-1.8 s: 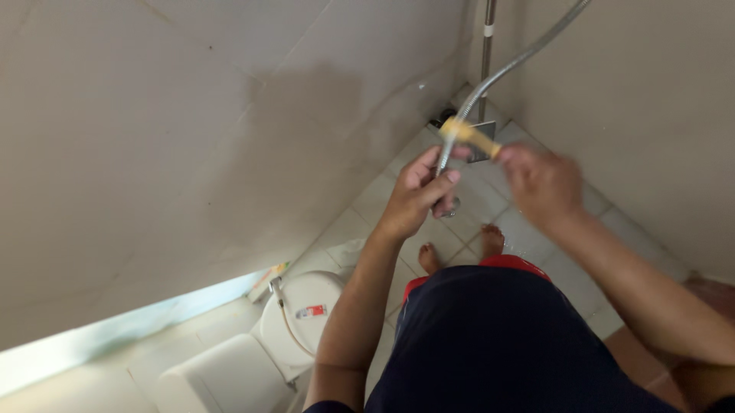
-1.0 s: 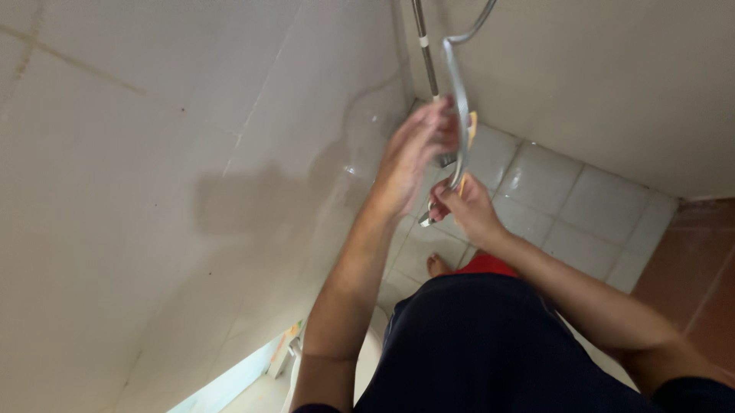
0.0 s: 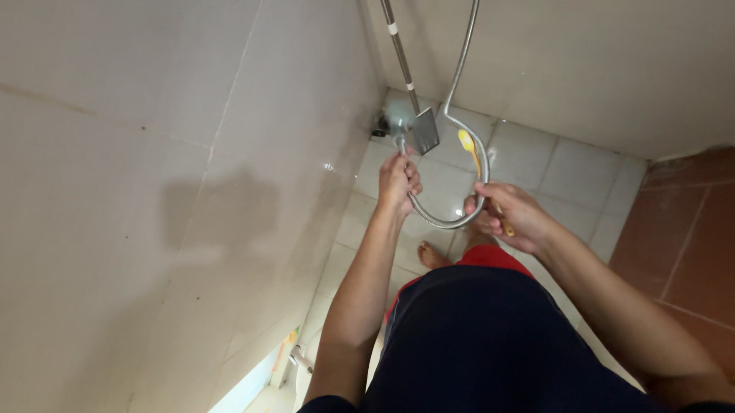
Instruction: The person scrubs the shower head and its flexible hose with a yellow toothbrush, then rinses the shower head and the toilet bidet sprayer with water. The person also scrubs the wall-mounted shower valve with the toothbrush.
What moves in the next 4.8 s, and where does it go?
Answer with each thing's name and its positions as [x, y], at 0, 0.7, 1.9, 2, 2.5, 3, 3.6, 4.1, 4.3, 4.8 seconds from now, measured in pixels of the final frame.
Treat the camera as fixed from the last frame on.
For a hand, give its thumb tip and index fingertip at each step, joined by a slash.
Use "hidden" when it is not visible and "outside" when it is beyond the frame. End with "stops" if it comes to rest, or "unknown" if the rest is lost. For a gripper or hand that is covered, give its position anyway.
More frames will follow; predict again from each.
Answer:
yellow toothbrush: [482, 180] [476, 86] [421, 195] [393, 237] [352, 340] [348, 353] [331, 349] [343, 336] [338, 344] [338, 344]
chrome shower head with flexible hose: [399, 128] [449, 82] [354, 220] [332, 268] [345, 395] [326, 371] [343, 380] [353, 360] [345, 352] [312, 320]
left hand: [405, 156]/[409, 154] [441, 200]/[438, 177] [398, 218]/[405, 219] [377, 264]/[387, 261] [361, 374]/[354, 366] [350, 356]/[346, 346] [348, 371]/[354, 355] [354, 352]/[359, 340] [347, 346]/[352, 333] [328, 342]/[326, 349]
right hand: [480, 184]/[477, 200] [446, 97]/[455, 99] [420, 221]/[428, 214] [405, 265]/[397, 251] [378, 354]/[374, 344] [366, 368]/[353, 365] [342, 342]/[349, 338] [349, 332]/[345, 323] [338, 337]/[347, 336] [316, 319]/[327, 321]

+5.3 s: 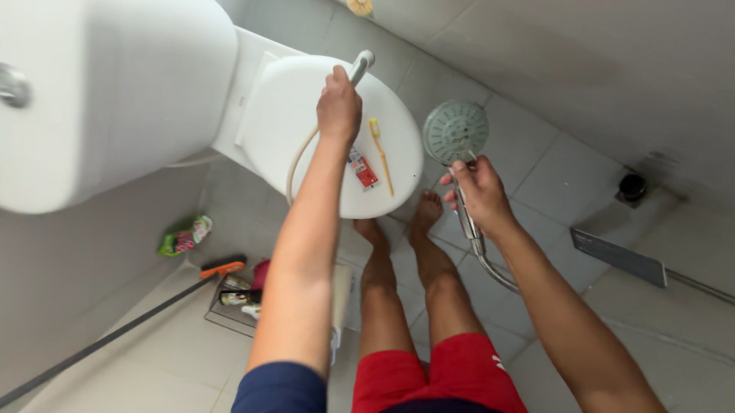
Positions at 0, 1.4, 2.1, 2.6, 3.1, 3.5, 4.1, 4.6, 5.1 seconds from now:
chrome shower head with flexible hose: [457, 142] [541, 277] [559, 273] [585, 264] [578, 260] [612, 245] [712, 280] [682, 272] [621, 295]
left hand: [348, 88]/[343, 79] [506, 405]/[488, 379] [499, 408]/[486, 389] [484, 405]/[474, 389] [493, 410]/[482, 387] outside/[484, 411] outside/[492, 406] outside/[487, 411] outside/[491, 407]
right hand: [456, 165]/[455, 166] [524, 301]/[532, 290] [542, 296]/[546, 285] [563, 282]/[565, 279] [556, 278]/[554, 276] [597, 264]/[591, 253] [681, 302]/[667, 280] [656, 296]/[640, 273] [601, 313]/[656, 315]

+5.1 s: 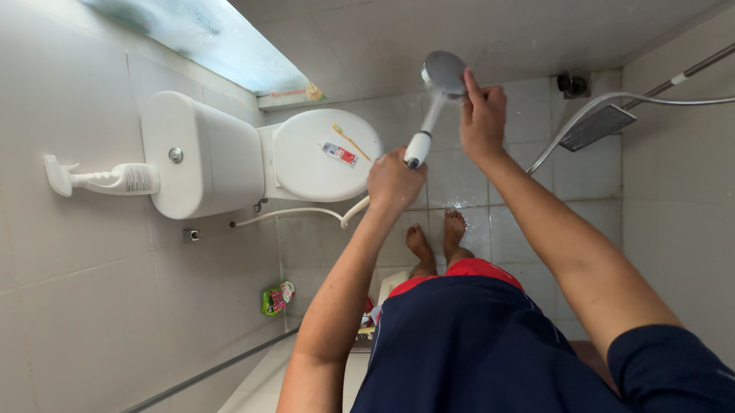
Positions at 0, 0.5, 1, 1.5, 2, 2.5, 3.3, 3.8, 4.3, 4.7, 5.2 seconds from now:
chrome shower head with flexible hose: [448, 78] [445, 85] [504, 37] [536, 28] [519, 33] [498, 46] [456, 73] [443, 97] [403, 123] [361, 132] [349, 126]
white bidet sprayer with hose: [417, 149] [422, 147] [437, 179] [450, 184] [436, 178] [426, 170] [422, 158] [417, 156] [374, 157] [332, 153] [316, 138]
left hand: [419, 163]/[413, 164] [423, 163]/[417, 164] [437, 194]/[429, 190] [451, 201]/[441, 195] [434, 192]/[427, 191] [426, 184]/[418, 183] [423, 172]/[418, 171] [416, 169]/[411, 168] [380, 171]/[362, 163] [335, 159]/[320, 156] [321, 146]/[311, 144]
right hand: [463, 100]/[464, 70] [461, 108]/[461, 80] [499, 48]/[491, 50] [528, 35]/[523, 26] [505, 50]/[495, 49] [488, 68]/[477, 70] [456, 93]/[449, 96] [456, 116]/[461, 104] [421, 142]/[424, 129] [375, 154]/[381, 145] [357, 144]/[371, 149]

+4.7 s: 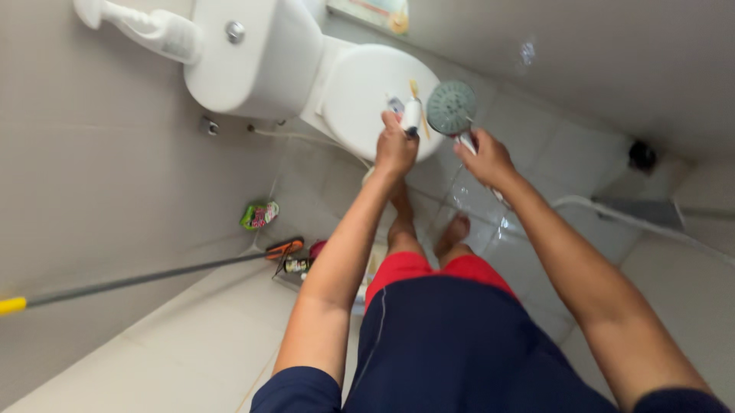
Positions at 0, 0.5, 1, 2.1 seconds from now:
chrome shower head with flexible hose: [454, 114] [433, 92] [442, 85] [423, 136]
white bidet sprayer with hose: [410, 118] [388, 82] [412, 57] [405, 64]
left hand: [410, 127]/[396, 115] [388, 93]/[379, 85] [407, 68]/[410, 56] [436, 136]/[437, 141]
right hand: [456, 146]/[464, 138] [434, 117]/[443, 130] [444, 101]/[451, 116] [431, 117]/[439, 117]

